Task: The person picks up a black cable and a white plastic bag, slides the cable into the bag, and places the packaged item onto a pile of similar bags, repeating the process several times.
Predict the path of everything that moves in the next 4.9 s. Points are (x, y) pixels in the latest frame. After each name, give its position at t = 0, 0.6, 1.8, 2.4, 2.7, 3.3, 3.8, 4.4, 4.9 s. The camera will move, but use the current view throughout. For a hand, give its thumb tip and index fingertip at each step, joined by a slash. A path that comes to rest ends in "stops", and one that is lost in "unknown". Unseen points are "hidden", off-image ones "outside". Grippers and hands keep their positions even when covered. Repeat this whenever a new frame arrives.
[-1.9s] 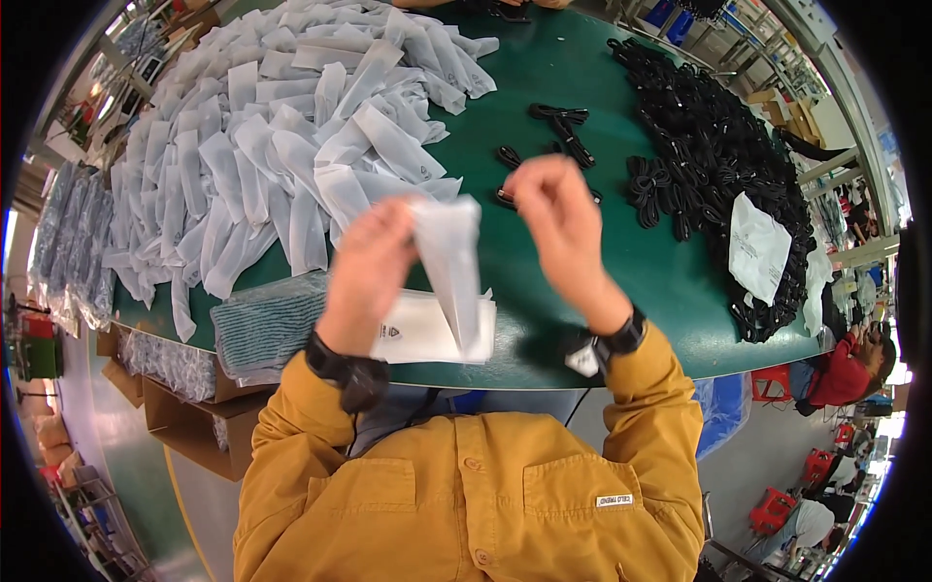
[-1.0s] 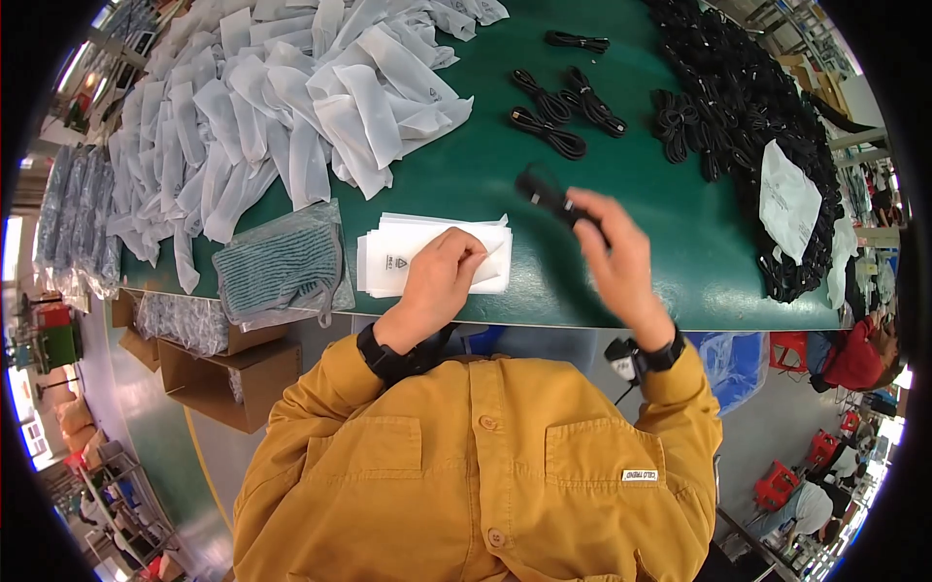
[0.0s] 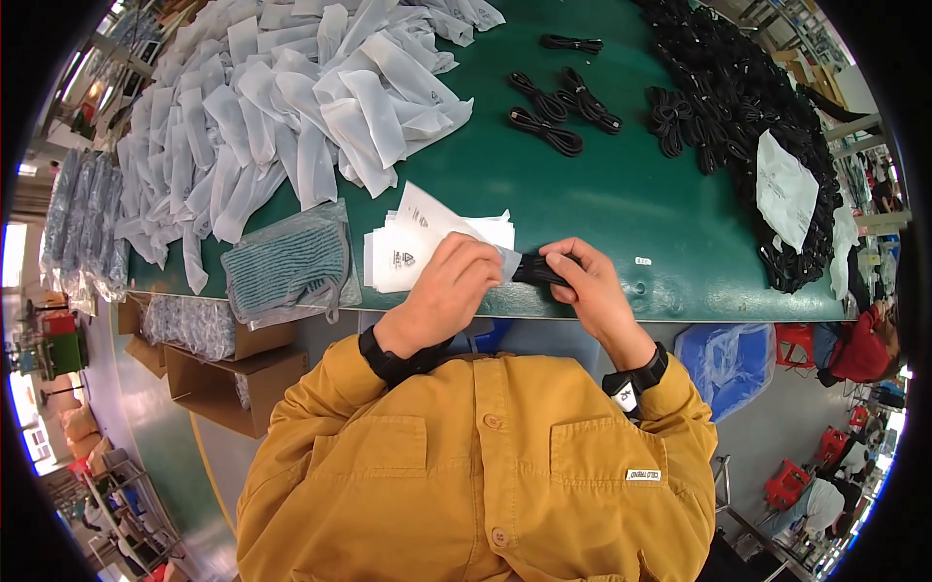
white plastic bag: (454, 236) (481, 237) (353, 122) stops
white plastic bag: hidden hidden (444, 251) (452, 257) (477, 248) (498, 225) (409, 134) stops
coiled black cable: (536, 269) (505, 229) hidden hidden hidden hidden hidden hidden hidden
coiled black cable: (546, 131) (546, 131) (541, 263) (525, 266) (512, 232) hidden hidden hidden hidden
coiled black cable: (537, 96) (537, 96) (537, 96) (537, 96) (537, 96) (537, 96) (537, 105) (543, 239) (542, 282)
left hand: (488, 280)/(491, 276) (477, 215)/(477, 215) (480, 250)/(479, 248) (480, 249)/(478, 246) (479, 229)/(475, 231) (468, 187)/(488, 187) (477, 243)/(475, 225) (481, 250)/(479, 248) (492, 261)/(493, 261)
right hand: (548, 261)/(539, 256) (524, 259)/(521, 229) (562, 262)/(557, 249) (523, 274)/(524, 250) (521, 263)/(533, 210) (521, 218)/(524, 204) (536, 128)/(542, 116) (556, 258)/(555, 232) (541, 291)/(529, 265)

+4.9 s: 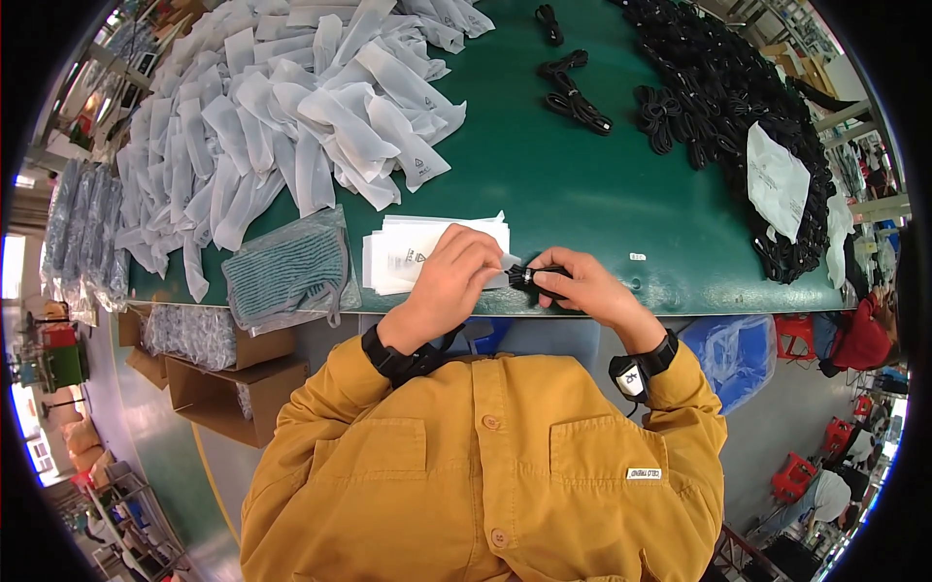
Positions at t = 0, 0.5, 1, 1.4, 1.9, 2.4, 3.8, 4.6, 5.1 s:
white plastic bag: (444, 258) (479, 247) (406, 118) (406, 118) (406, 118) (406, 118) hidden hidden hidden
white plastic bag: hidden hidden (441, 255) (441, 255) (439, 253) (442, 258) (370, 122) stops
white plastic bag: hidden hidden hidden hidden hidden hidden (438, 254) (442, 254) (466, 236)
coiled black cable: (569, 109) (569, 109) (573, 108) (562, 166) (545, 248) (538, 274) hidden hidden hidden
coiled black cable: (584, 106) (584, 106) (584, 106) (584, 106) (584, 106) (584, 106) (559, 145) (533, 274) (476, 199)
left hand: (489, 262)/(489, 261) (480, 208)/(485, 210) (478, 245)/(479, 227) (493, 261)/(493, 255) (470, 253)/(469, 251) (483, 267)/(484, 265) (484, 259)/(482, 247) (486, 263)/(487, 262) (459, 194)/(466, 197)
right hand: (538, 290)/(525, 265) (523, 243)/(517, 223) (580, 107)/(590, 94) (600, 176)/(587, 179) (578, 267)/(571, 258) (556, 278)/(548, 270) (572, 161)/(569, 137) (531, 278)/(517, 254) (518, 236)/(510, 201)

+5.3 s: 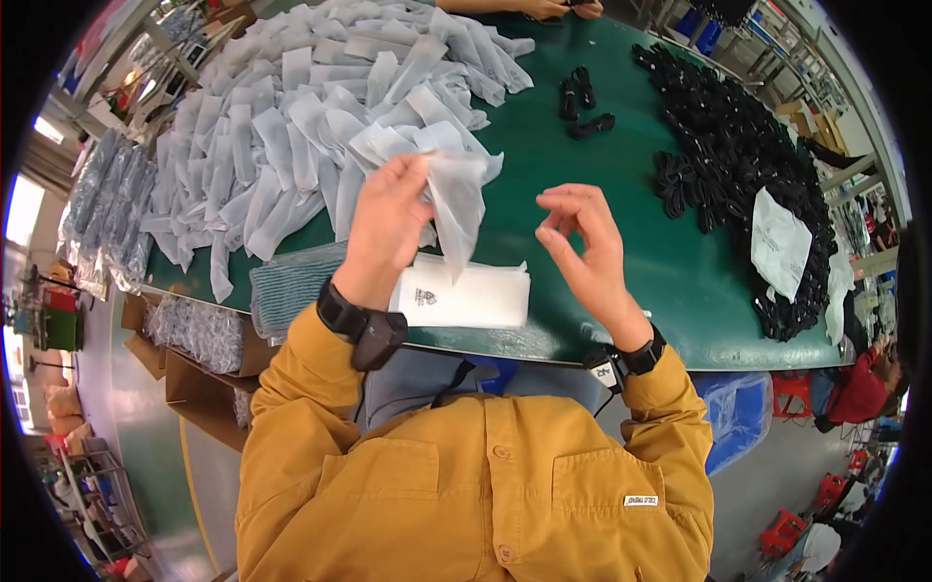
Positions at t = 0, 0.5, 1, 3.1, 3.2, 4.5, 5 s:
white plastic bag: (456, 208) (375, 143) hidden hidden hidden hidden hidden
white plastic bag: hidden hidden hidden (462, 296) (462, 296) (466, 289) (500, 305)
coiled black cable: (591, 127) (591, 127) (591, 127) (582, 270) (578, 276) (538, 324) (532, 313)
left hand: (434, 169)/(451, 166) (346, 106)/(354, 106) (406, 213)/(423, 153) (509, 306)/(507, 294) (509, 305)/(506, 294) (493, 308)/(496, 304) (503, 292)/(502, 287)
right hand: (532, 243)/(537, 203) (447, 240)/(441, 164) (431, 176)/(412, 120) (573, 285)/(574, 263) (571, 290)/(572, 267) (552, 305)/(539, 321) (532, 314)/(537, 299)

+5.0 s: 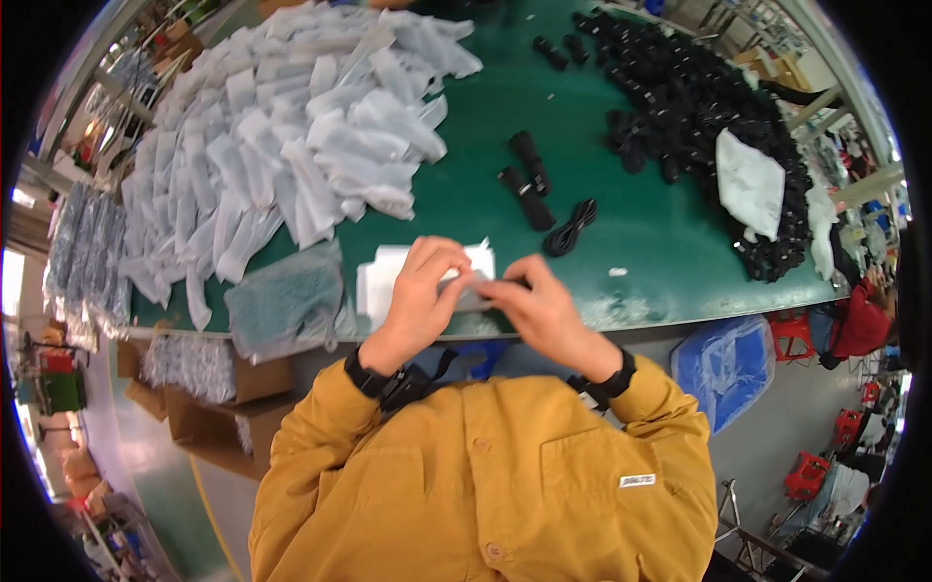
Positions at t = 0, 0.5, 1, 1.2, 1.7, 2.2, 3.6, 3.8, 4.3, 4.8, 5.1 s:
white plastic bag: (459, 288) (452, 242) (397, 166) (397, 166) (397, 166) (397, 166) hidden hidden hidden hidden hidden
white plastic bag: hidden hidden (427, 285) (427, 286) (430, 284) (437, 277) (408, 157) stops
coiled black cable: (530, 162) (530, 162) (530, 162) (530, 162) (530, 162) (530, 162) (512, 209) (512, 222) (516, 271) (516, 281) (504, 290)
coiled black cable: (526, 198) (526, 198) (511, 205) (511, 225) (518, 289) (513, 286) hidden hidden hidden hidden hidden
left hand: (464, 275)/(462, 271) (426, 187)/(431, 192) (470, 284)/(467, 273) (476, 286)/(473, 280) (465, 282)/(460, 278) (474, 280)/(470, 277) (470, 283)/(465, 279) (465, 280)/(461, 277) (460, 285)/(454, 284) stops
right hand: (499, 293)/(500, 277) (482, 232)/(485, 221) (524, 218)/(531, 207) (526, 239)/(532, 227) (547, 306)/(538, 290) (511, 296)/(514, 276) (521, 203)/(513, 190) (517, 235)/(512, 217) (517, 288)/(513, 260) (521, 295)/(512, 270) (519, 301)/(507, 279)

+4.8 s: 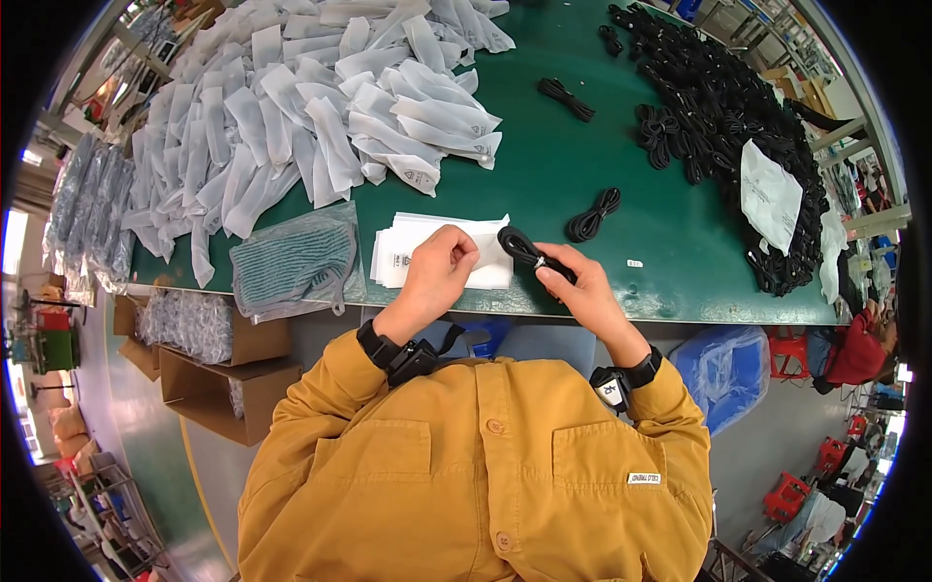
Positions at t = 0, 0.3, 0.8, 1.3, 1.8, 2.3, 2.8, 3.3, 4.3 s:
white plastic bag: (444, 255) (444, 255) (446, 256) (481, 264) (484, 275) (498, 299) (504, 259) (510, 268) (557, 208)
coiled black cable: (536, 258) (524, 265) (531, 252) (510, 214) (499, 222) hidden hidden hidden hidden
left hand: (474, 257)/(468, 252) (475, 255)/(471, 250) (488, 252)/(486, 247) (484, 214)/(481, 217) (483, 209)/(499, 198) (493, 230)/(498, 232) (520, 214)/(518, 203) (503, 204)/(498, 197) (524, 214)/(527, 201)
right hand: (540, 272)/(532, 246) (537, 278)/(527, 255) (520, 270)/(520, 237) (521, 245)/(524, 225) (505, 244)/(501, 219) (521, 230)/(515, 225) (536, 195)/(535, 189) (568, 204)/(566, 191) (583, 177)/(589, 175)

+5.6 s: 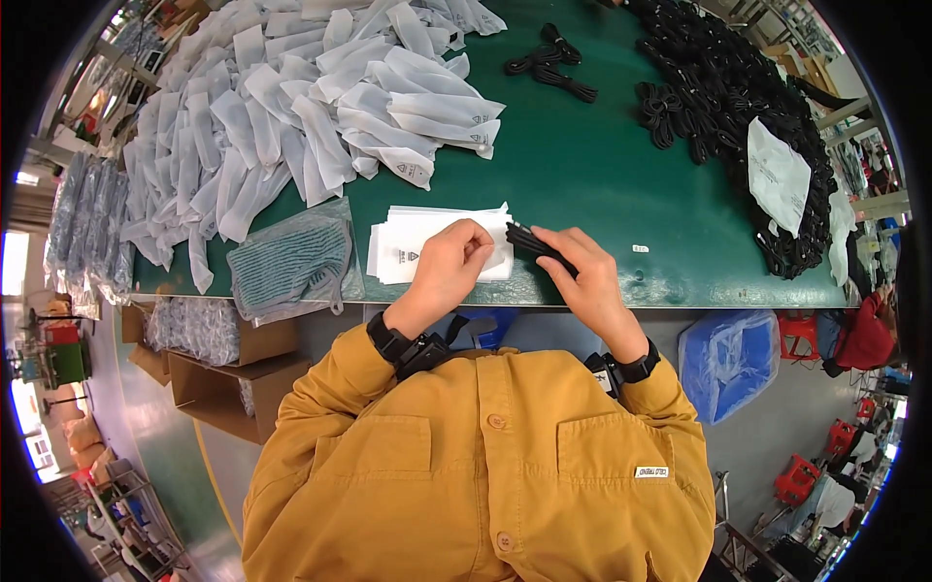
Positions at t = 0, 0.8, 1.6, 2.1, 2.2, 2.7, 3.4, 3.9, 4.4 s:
white plastic bag: (444, 247) (453, 239) (472, 222) (392, 92) stops
coiled black cable: (542, 247) (531, 262) hidden hidden hidden hidden hidden hidden hidden
coiled black cable: (565, 83) (565, 83) (565, 83) (565, 87) (565, 88) (565, 91) (541, 238) (526, 252) (524, 248)
coiled black cable: (532, 60) (532, 60) (532, 60) (532, 60) (525, 58) (560, 97) (609, 163) stops
coiled black cable: (561, 44) (561, 44) (561, 44) (561, 44) (554, 42) (562, 58) (575, 94) stops
left hand: (488, 249)/(483, 246) (483, 254)/(486, 249) (459, 165)/(468, 160) (309, 267)/(298, 240) (315, 289)/(305, 263) (431, 256)/(430, 236) (489, 255)/(487, 249) (475, 259)/(472, 251) (467, 250)/(466, 247)
right hand: (545, 259)/(539, 228) (533, 270)/(524, 250) (513, 218)/(508, 198) (536, 65)/(537, 45) (531, 74)/(532, 56) (567, 113)/(566, 95) (553, 256)/(550, 223) (537, 267)/(533, 235) (538, 265)/(528, 236)

